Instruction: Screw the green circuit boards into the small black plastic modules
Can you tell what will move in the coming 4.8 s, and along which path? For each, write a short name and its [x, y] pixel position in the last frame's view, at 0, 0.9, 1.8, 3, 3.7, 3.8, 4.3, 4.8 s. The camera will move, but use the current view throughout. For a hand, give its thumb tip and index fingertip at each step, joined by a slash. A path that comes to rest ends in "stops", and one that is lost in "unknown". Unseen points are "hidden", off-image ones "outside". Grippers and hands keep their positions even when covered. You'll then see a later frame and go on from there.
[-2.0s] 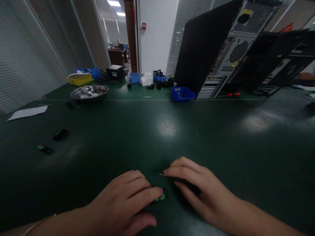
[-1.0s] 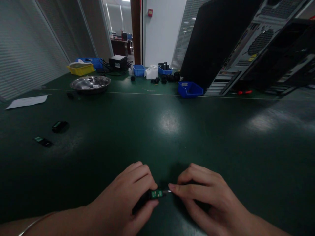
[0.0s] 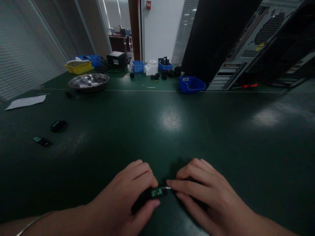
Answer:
dark green-handled screwdriver: [169, 188] [164, 191] [165, 191] [188, 188] [169, 186] [169, 185] [170, 189] [175, 186]
left hand: [152, 199]/[158, 198] [157, 198]/[157, 202] [156, 198]/[158, 200] [158, 199]/[155, 199] [155, 197]/[160, 196] [154, 199]/[163, 196] [152, 199]/[166, 194] [153, 206]/[163, 207]

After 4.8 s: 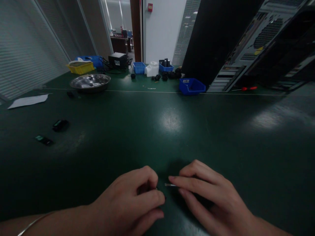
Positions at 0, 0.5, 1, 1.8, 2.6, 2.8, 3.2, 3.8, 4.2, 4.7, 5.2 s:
dark green-handled screwdriver: [174, 186] [177, 186] [177, 185] [185, 183] [173, 191] [173, 190] [173, 190] [173, 188] [169, 188] stops
left hand: [152, 206]/[163, 207] [157, 202]/[166, 207] [158, 201]/[166, 205] [154, 200]/[156, 205] [151, 194]/[156, 202] [153, 194]/[154, 203] [150, 194]/[153, 204] [152, 195]/[157, 202] [151, 193]/[154, 201] [152, 193]/[152, 200] [153, 193]/[152, 197]
right hand: [185, 188]/[166, 183] [187, 189]/[170, 185] [186, 187]/[170, 183] [187, 187]/[171, 178] [183, 191]/[175, 198] [184, 192]/[172, 195] [185, 193]/[173, 195] [182, 192]/[168, 189] [179, 196]/[164, 189] [179, 193]/[164, 185] [180, 192]/[162, 186]

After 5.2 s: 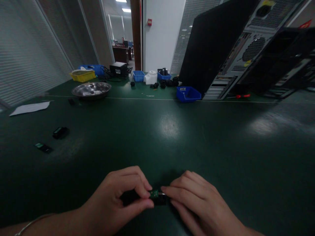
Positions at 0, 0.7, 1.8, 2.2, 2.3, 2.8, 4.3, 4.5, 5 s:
dark green-handled screwdriver: [163, 193] [165, 199] [166, 203] [169, 196] [169, 198] [176, 195] [165, 202] stops
small black plastic module: [158, 198] [157, 197] [153, 198] [150, 196] [150, 196] [155, 207] [153, 204] stops
small green circuit board: [155, 195] [154, 196] [151, 198] [147, 197] [148, 198] [155, 204] [151, 203] stops
left hand: [149, 200]/[147, 205] [145, 198]/[147, 209] [145, 200]/[161, 198] [144, 202]/[150, 204] [144, 202]/[148, 206] [136, 199]/[162, 199] [148, 208]/[157, 207] [149, 207]/[156, 205] [148, 205]/[157, 203]
right hand: [175, 199]/[158, 193] [178, 203]/[160, 196] [178, 205]/[164, 202] [178, 199]/[162, 196] [178, 201]/[162, 199] [180, 199]/[165, 195] [176, 206]/[160, 205] [175, 205]/[161, 205] [174, 203]/[159, 201]

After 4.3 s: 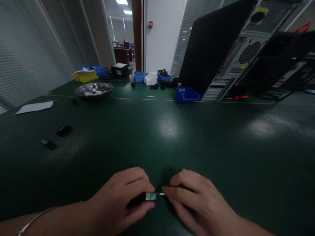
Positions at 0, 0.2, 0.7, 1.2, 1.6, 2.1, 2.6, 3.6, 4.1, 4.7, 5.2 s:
dark green-handled screwdriver: [163, 194] [164, 192] [162, 193] [166, 194] [165, 192] [166, 191] [164, 188] [165, 195] [174, 177] [174, 177] [175, 180]
small black plastic module: [152, 197] [152, 194] [151, 195] [153, 195] [154, 194] [154, 192] [154, 191] [153, 192] [154, 188] stops
small green circuit board: [151, 196] [150, 193] [150, 194] [152, 195] [152, 192] [152, 190] [152, 188] [152, 192] [146, 195] [146, 192] outside
left hand: [148, 200]/[155, 199] [148, 200]/[155, 197] [147, 198]/[155, 195] [148, 195]/[158, 194] [149, 196]/[159, 194] [151, 195]/[157, 192] [151, 194]/[157, 188] [148, 195]/[158, 195] [136, 204]/[164, 180] [142, 194]/[148, 191] [147, 228]/outside
right hand: [173, 198]/[159, 197] [173, 197]/[159, 197] [172, 195]/[157, 193] [172, 196]/[160, 200] [173, 194]/[162, 200] [173, 193]/[163, 200] [174, 191]/[165, 194] [173, 197]/[164, 205] [180, 184]/[170, 182] [183, 177]/[170, 173] [177, 225]/[161, 213]

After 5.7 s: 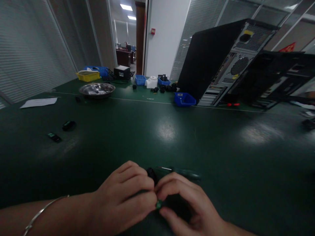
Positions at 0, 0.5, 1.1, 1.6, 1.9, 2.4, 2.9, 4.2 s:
small black plastic module: [152, 175] [152, 182] [153, 185] [152, 186] [151, 183] [155, 186] [155, 185] [152, 181]
small green circuit board: [158, 205] [158, 183] [156, 190] [154, 189] [154, 186] [155, 182] hidden [151, 181]
left hand: [148, 196]/[157, 200] [151, 193]/[155, 180] [149, 192]/[155, 180] [150, 192]/[154, 183] [150, 191]/[155, 183] [146, 186]/[155, 186] [153, 191]/[158, 189] [144, 188]/[155, 183]
right hand: [164, 206]/[157, 200] [166, 186]/[159, 184] [162, 189]/[154, 194] [162, 191]/[149, 194] [165, 194]/[148, 191] [164, 190]/[159, 195] [164, 194]/[157, 203] [174, 178]/[162, 168]

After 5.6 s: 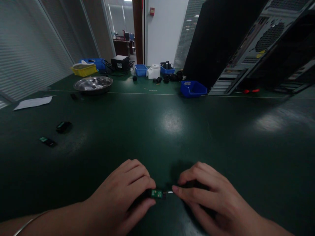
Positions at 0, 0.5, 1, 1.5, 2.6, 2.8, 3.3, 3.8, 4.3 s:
dark green-handled screwdriver: [171, 192] [172, 194] [166, 194] [169, 188] [173, 186] [173, 185] [172, 197] [170, 192] [171, 188]
small green circuit board: [157, 193] [151, 194] [152, 196] [150, 195] [155, 195] [156, 195] [155, 195] [157, 193] [156, 189]
left hand: [149, 196]/[156, 196] [152, 198]/[159, 196] [154, 202]/[161, 202] [147, 204]/[161, 191] [144, 199]/[160, 204] [145, 199]/[158, 201] [147, 195]/[148, 210] [148, 194]/[157, 203] [149, 192]/[155, 198]
right hand: [190, 197]/[169, 193] [179, 198]/[164, 190] [181, 200]/[166, 198] [186, 198]/[166, 190] [188, 196]/[170, 189] [189, 193]/[169, 188] [194, 198]/[177, 201] [190, 196]/[174, 198] [185, 194]/[166, 186]

